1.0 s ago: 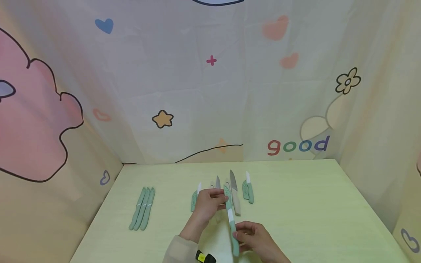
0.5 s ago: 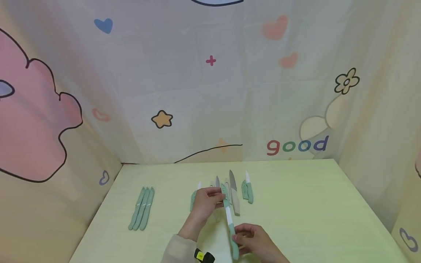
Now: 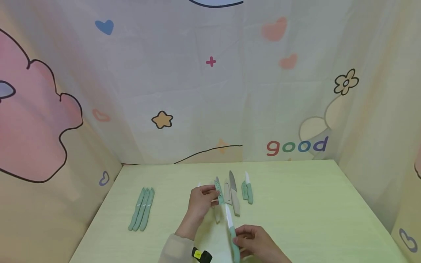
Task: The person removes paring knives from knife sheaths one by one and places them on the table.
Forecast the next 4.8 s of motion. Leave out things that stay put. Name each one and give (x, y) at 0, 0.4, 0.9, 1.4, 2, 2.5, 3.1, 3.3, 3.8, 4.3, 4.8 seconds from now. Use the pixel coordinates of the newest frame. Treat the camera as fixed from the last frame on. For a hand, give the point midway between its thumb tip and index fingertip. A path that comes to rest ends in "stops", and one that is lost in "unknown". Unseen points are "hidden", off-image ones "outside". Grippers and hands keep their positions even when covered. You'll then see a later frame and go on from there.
green paring knife with white blade: (232, 232) (235, 226) (239, 220) (240, 219) (245, 221) (249, 224) (251, 228) (251, 230) stops
green knife sheath: (219, 191) (223, 202) (229, 214) (234, 222) (239, 226) (244, 231) (246, 233) (246, 233) stops
left hand: (219, 187) (223, 193) (229, 204) (234, 211) (240, 217) (245, 222) (246, 225) (246, 225) (245, 230) stops
right hand: (233, 230) (235, 224) (238, 217) (239, 216) (243, 217) (248, 220) (250, 222) stops

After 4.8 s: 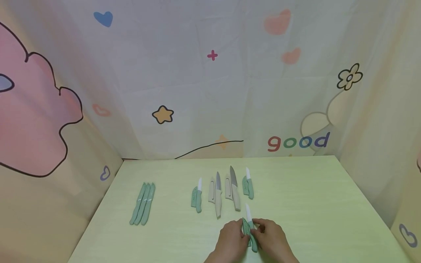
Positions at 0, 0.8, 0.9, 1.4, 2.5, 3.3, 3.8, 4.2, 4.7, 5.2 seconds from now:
green paring knife with white blade: (149, 204) (149, 204) (149, 204) (149, 204) (149, 204) (149, 204) (153, 205) (155, 207) (156, 209) (158, 212)
green knife sheath: (152, 191) (152, 191) (152, 191) (152, 191) (152, 191) (152, 191) (155, 193) (156, 195) stops
left hand: (244, 223) (237, 221) (232, 221) (207, 216) (161, 211) (160, 204) (162, 206) (159, 206) (157, 207) (162, 207)
right hand: (250, 219) (246, 214) (243, 213) (216, 215) (179, 206) (168, 206) (166, 206) (166, 208) (167, 210) (170, 211)

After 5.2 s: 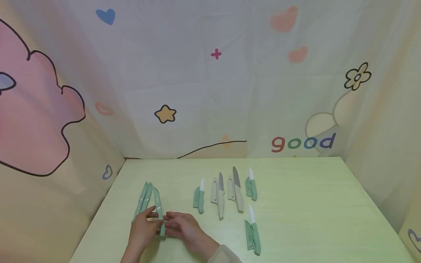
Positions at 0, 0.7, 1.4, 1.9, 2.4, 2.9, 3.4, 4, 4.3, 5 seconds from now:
green paring knife with white blade: (160, 213) (171, 213) (184, 215) (196, 219) (207, 222) (219, 228) (229, 227) (233, 229) (233, 231) (233, 233)
green knife sheath: (157, 197) (170, 196) (183, 197) (194, 201) (205, 205) (217, 209) (228, 208) (232, 210) (231, 212) (231, 215)
left hand: (163, 208) (176, 209) (188, 212) (199, 215) (210, 219) (220, 225) (230, 224) (233, 224) (228, 210) (231, 207)
right hand: (172, 211) (177, 211) (188, 213) (198, 217) (208, 221) (219, 225) (228, 224) (233, 225) (233, 227) (233, 231)

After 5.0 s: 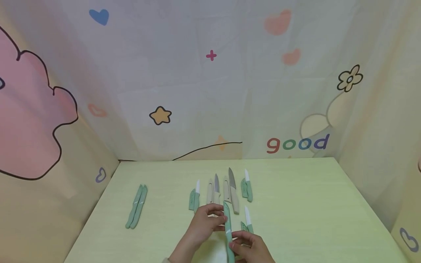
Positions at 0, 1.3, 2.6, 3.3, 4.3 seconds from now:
green paring knife with white blade: (228, 235) (227, 237) (229, 243) (226, 249) (230, 242)
green knife sheath: (227, 217) (224, 215) (225, 218) (217, 213) (218, 226)
left hand: (227, 209) (225, 207) (225, 209) (217, 203) (219, 215)
right hand: (229, 233) (228, 235) (229, 240) (228, 250) (231, 241)

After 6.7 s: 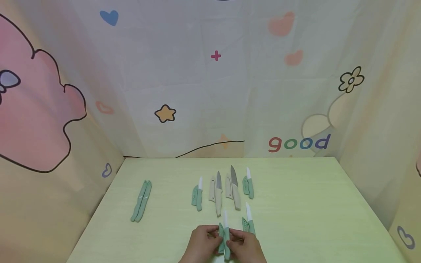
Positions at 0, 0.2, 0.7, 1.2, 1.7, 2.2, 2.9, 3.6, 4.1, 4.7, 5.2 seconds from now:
green knife sheath: (221, 238) (221, 239) (221, 240) (221, 237) (223, 238) (222, 227) stops
left hand: (222, 227) (222, 228) (221, 229) (223, 231) (222, 229) (218, 227) (187, 221) (160, 212) (156, 207) (155, 211) (153, 206)
right hand: (227, 230) (229, 229) (227, 229) (227, 230) (228, 230) (226, 228) (195, 223) (172, 210) (168, 205) (161, 206) (160, 206)

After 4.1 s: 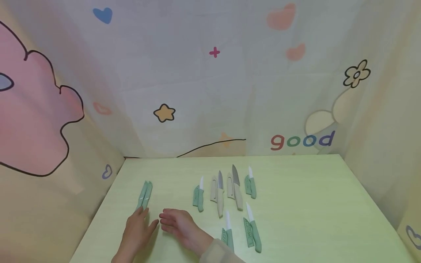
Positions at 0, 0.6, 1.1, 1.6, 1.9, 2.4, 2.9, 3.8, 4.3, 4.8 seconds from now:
green paring knife in sheath: (146, 200) (150, 205) (151, 207) (154, 208) (154, 209) (162, 208) (174, 209) (206, 210) (219, 213) (228, 216)
left hand: (157, 208) (156, 212) (154, 207) (156, 206) (158, 205) (168, 205) (180, 209) (208, 208) (221, 211) (229, 215)
right hand: (169, 206) (162, 207) (161, 207) (163, 208) (164, 207) (167, 207) (179, 210) (208, 209) (220, 211) (228, 214)

